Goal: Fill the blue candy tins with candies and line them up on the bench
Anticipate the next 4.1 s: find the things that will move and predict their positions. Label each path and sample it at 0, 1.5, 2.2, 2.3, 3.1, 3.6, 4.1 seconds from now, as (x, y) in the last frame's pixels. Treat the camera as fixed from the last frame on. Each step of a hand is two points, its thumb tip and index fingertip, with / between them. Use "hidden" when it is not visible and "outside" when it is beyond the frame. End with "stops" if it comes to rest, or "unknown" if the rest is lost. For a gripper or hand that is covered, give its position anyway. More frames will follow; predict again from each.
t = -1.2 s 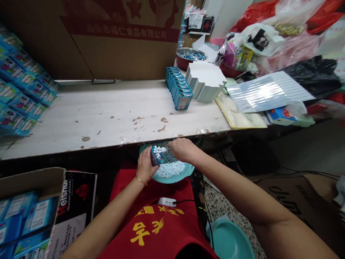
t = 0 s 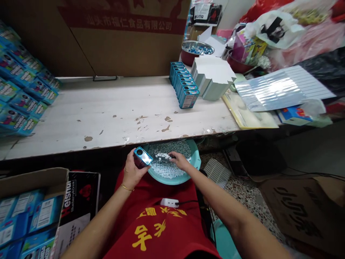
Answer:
blue candy tin: (142, 158) (146, 158) (158, 155) (157, 155) (160, 154) (160, 155) (166, 166)
narrow metal scoop: (163, 157) (164, 158) (174, 148) (172, 149) (175, 151) (183, 154) (160, 153)
left hand: (149, 165)/(136, 149) (151, 165)/(139, 149) (162, 162)/(153, 148) (161, 161)/(152, 147) (161, 162)/(154, 147) (158, 163)/(155, 148) (169, 168)/(171, 146)
right hand: (171, 160)/(168, 156) (167, 163)/(164, 159) (186, 155)/(180, 149) (184, 155)/(178, 150) (185, 154)/(180, 150) (192, 159)/(188, 153) (178, 157)/(163, 146)

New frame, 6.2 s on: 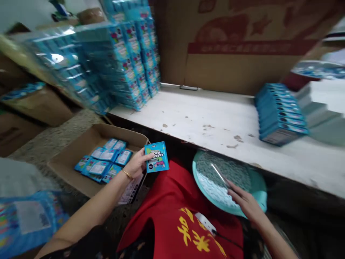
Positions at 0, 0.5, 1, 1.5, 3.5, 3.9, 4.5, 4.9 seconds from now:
blue candy tin: (156, 157) (194, 185) (194, 175) (196, 170) (217, 164) (201, 156) (209, 161) (214, 164)
narrow metal scoop: (220, 176) (200, 174) hidden hidden (238, 166) (220, 176) (233, 166) (233, 165)
left hand: (155, 154)/(155, 148) (194, 181)/(185, 171) (196, 188)/(197, 180) (198, 168)/(195, 166) (216, 169)/(218, 161) (203, 162)/(199, 155) (211, 165)/(211, 157) (214, 168)/(216, 161)
right hand: (228, 190)/(225, 180) (205, 192)/(203, 184) (158, 167)/(164, 153) unknown

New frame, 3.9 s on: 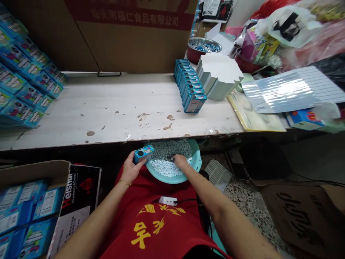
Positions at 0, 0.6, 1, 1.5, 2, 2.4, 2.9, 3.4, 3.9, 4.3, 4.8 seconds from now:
blue candy tin: (143, 153) (152, 154) (158, 155) (158, 152) (141, 154) (149, 154) (158, 156) (143, 154) (148, 154) (157, 156) (152, 156)
narrow metal scoop: (170, 158) (171, 149) (168, 151) (174, 151) (167, 157) (170, 149) (166, 152) (168, 158) (170, 151) (166, 154) (182, 155)
left hand: (146, 159)/(142, 153) (155, 158)/(153, 149) (159, 158)/(159, 150) (158, 158)/(157, 150) (143, 160)/(137, 152) (151, 158)/(148, 150) (158, 159)/(158, 151) (145, 159)/(139, 152) (149, 159)/(145, 151) (156, 161)/(156, 152) (150, 162)/(148, 153)
right hand: (174, 160)/(170, 159) (183, 150)/(178, 151) (179, 146)/(175, 146) (188, 149)/(182, 150) (170, 161)/(166, 158) (182, 152)/(175, 151) (176, 149)/(173, 151) (174, 160)/(169, 159) (181, 155)/(175, 152) (180, 152)/(176, 153) (193, 155)/(188, 156)

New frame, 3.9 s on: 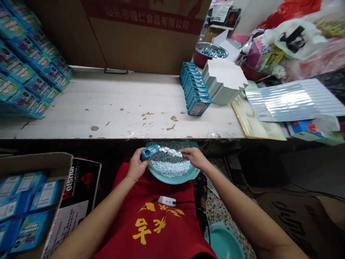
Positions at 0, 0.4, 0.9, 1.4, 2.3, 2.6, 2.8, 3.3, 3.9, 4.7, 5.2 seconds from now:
blue candy tin: (150, 152) (158, 154) (153, 155) (142, 152) (156, 154) (152, 155) (146, 152) (167, 155) (176, 154) (185, 157) (189, 154)
narrow metal scoop: (171, 151) (168, 153) (182, 155) (166, 158) (173, 155) (184, 155) (181, 152) (190, 148) (186, 148) (187, 151) (189, 149)
left hand: (150, 157)/(147, 149) (157, 159)/(158, 151) (151, 160)/(150, 151) (144, 157)/(139, 150) (153, 159)/(156, 150) (146, 161)/(152, 152) (147, 159)/(146, 150) (165, 161)/(163, 151) (153, 164)/(149, 151) (140, 167)/(139, 161) (138, 168)/(136, 161)
right hand: (182, 155)/(176, 152) (182, 152)/(178, 153) (194, 156)/(188, 157) (176, 160)/(172, 158) (186, 155)/(178, 155) (197, 157)/(191, 157) (190, 155)/(187, 155) (188, 161)/(186, 155) (180, 162)/(180, 151) (192, 162)/(189, 153) (201, 160)/(196, 150)

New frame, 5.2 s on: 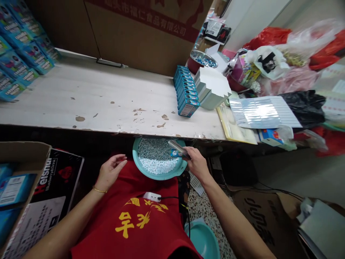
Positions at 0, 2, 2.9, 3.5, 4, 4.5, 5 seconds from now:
blue candy tin: (177, 153) (189, 115) stops
blue candy tin: hidden hidden (133, 169) (128, 161) (129, 154) (144, 151) (147, 150)
narrow metal scoop: (177, 147) (168, 154) (146, 158) (169, 154) (157, 152) (160, 149) (168, 149)
right hand: (188, 158)/(183, 149) (164, 165)/(165, 158) (140, 174)/(143, 160) (176, 158)/(174, 158) (157, 156)/(155, 151) (171, 156)/(166, 149) (177, 152)/(173, 150)

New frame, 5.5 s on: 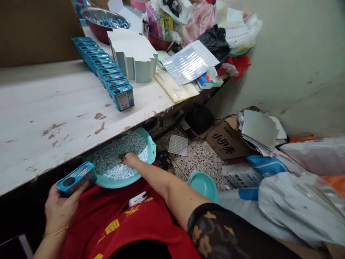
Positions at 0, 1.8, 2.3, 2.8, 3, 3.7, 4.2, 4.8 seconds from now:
blue candy tin: (77, 180) hidden hidden (84, 183) (95, 174) (104, 168) (88, 175) (81, 176)
narrow metal scoop: hidden hidden hidden (104, 164) (109, 161) (107, 163) (127, 161) (117, 160)

